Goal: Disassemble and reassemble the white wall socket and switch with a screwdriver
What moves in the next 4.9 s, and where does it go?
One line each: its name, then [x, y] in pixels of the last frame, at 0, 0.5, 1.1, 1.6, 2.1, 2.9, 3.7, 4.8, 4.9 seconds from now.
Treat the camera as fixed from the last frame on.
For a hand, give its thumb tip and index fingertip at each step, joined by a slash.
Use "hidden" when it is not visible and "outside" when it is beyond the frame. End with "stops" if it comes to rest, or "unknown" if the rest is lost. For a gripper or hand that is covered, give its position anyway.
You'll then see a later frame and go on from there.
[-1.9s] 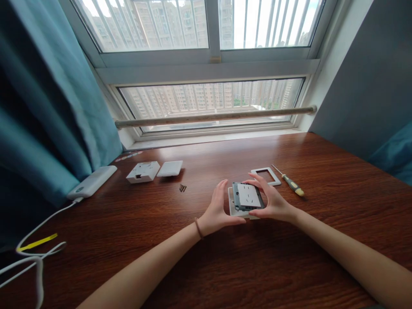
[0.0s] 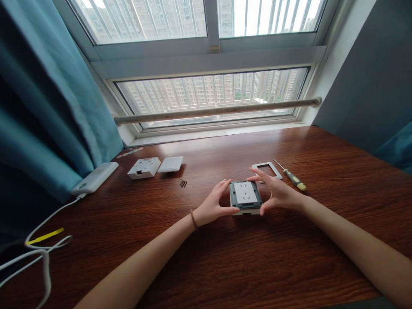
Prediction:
white socket module with grey frame: [245, 193] [246, 195] [247, 196] [248, 196] [251, 201] stops
white socket back box: [246, 205] [247, 206] [247, 206] [249, 207] [253, 212] stops
yellow and grey screwdriver: [292, 177] [292, 177] [292, 177] [292, 177] [285, 170] [275, 164] [283, 158] [277, 169] [277, 170]
small dark screw: hidden hidden hidden hidden hidden hidden [180, 182] [240, 192] [241, 192]
left hand: [238, 212]/[232, 180] [239, 214]/[235, 180] [240, 216]/[236, 182] [241, 218]/[237, 184] [243, 220]/[237, 185] [204, 173]/[205, 172] [180, 181]/[179, 183] [240, 194]/[237, 190] [240, 194]/[238, 192]
right hand: [260, 215]/[251, 169] [262, 214]/[250, 171] [263, 214]/[249, 174] [267, 215]/[249, 176] [286, 168]/[287, 165] [274, 168]/[270, 155] [283, 156]/[276, 152] [274, 167]/[268, 172] [274, 168]/[267, 173]

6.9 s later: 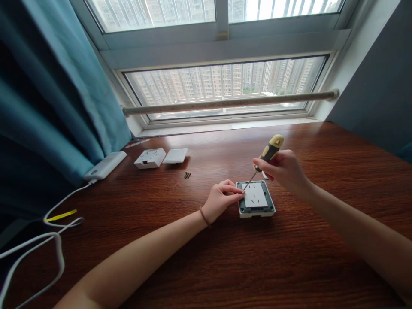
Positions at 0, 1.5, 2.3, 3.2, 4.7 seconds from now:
yellow and grey screwdriver: [265, 159] [259, 161] [257, 164] [259, 165] [261, 167]
left hand: [245, 196]/[245, 194] [245, 197]/[244, 194] [245, 197]/[244, 194] [250, 222]/[246, 182] [250, 217]/[245, 184]
right hand: [253, 161]/[264, 174] [256, 168]/[254, 155] [256, 173]/[258, 161] [252, 176]/[259, 159] [262, 171]/[255, 149]

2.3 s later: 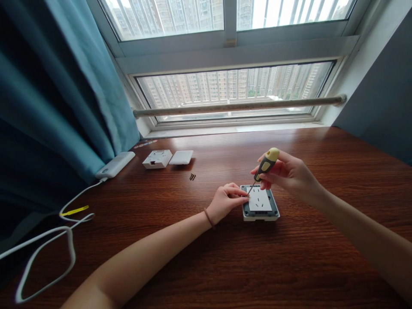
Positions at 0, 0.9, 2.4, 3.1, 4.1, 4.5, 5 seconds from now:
left hand: [250, 200]/[249, 196] [255, 225]/[251, 185] [254, 220]/[249, 187] stops
right hand: [262, 177]/[264, 165] [258, 179]/[265, 163] [268, 175]/[261, 153] [269, 172]/[261, 145] [262, 173]/[271, 159] [265, 180]/[259, 155] [262, 172]/[263, 149]

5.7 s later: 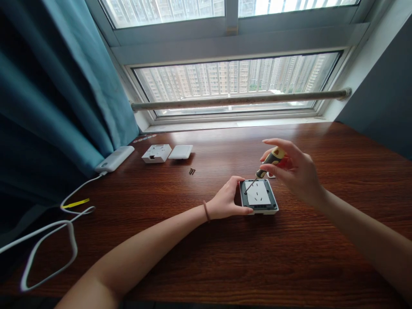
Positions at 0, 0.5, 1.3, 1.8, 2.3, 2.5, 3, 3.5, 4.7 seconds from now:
right hand: [263, 167]/[265, 142] [263, 165]/[272, 155] [265, 164]/[264, 143] [265, 166]/[278, 159] [270, 166]/[263, 135] [265, 167]/[272, 156] [270, 165]/[263, 146] [272, 159]/[264, 136] [270, 160]/[265, 140]

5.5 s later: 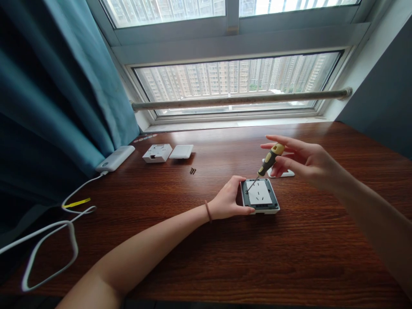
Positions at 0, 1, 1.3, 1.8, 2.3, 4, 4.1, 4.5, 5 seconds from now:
right hand: [277, 160]/[266, 139] [269, 165]/[277, 162] [270, 160]/[261, 143] [264, 162]/[272, 152] [269, 165]/[279, 162] [266, 169]/[280, 160] unknown

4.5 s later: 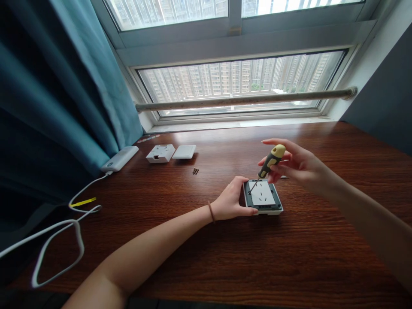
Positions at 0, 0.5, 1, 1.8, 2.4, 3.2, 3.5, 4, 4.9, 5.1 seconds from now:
yellow and grey screwdriver: [268, 164] [268, 169] [277, 160] [306, 175] [316, 171] [309, 169] [311, 162] [321, 159] [317, 161] [317, 161]
small dark screw: hidden hidden hidden [193, 171] [193, 171] [200, 161] [248, 179] [273, 176] [270, 177] [269, 178]
left hand: [258, 213]/[252, 182] [258, 213]/[252, 182] [257, 213]/[251, 182] [192, 168]/[190, 169] [196, 169]/[192, 172] [201, 165]/[200, 165] [247, 181]/[246, 179] [273, 180]/[270, 179] [270, 180]/[267, 180] [269, 180]/[267, 180]
right hand: [273, 167]/[265, 148] [266, 177]/[275, 162] [274, 163]/[286, 154] [309, 160]/[307, 163] [320, 156]/[317, 156] [316, 156]/[318, 157] [329, 152]/[329, 155] [341, 151]/[346, 153] [336, 154]/[342, 154] [335, 156]/[343, 153]

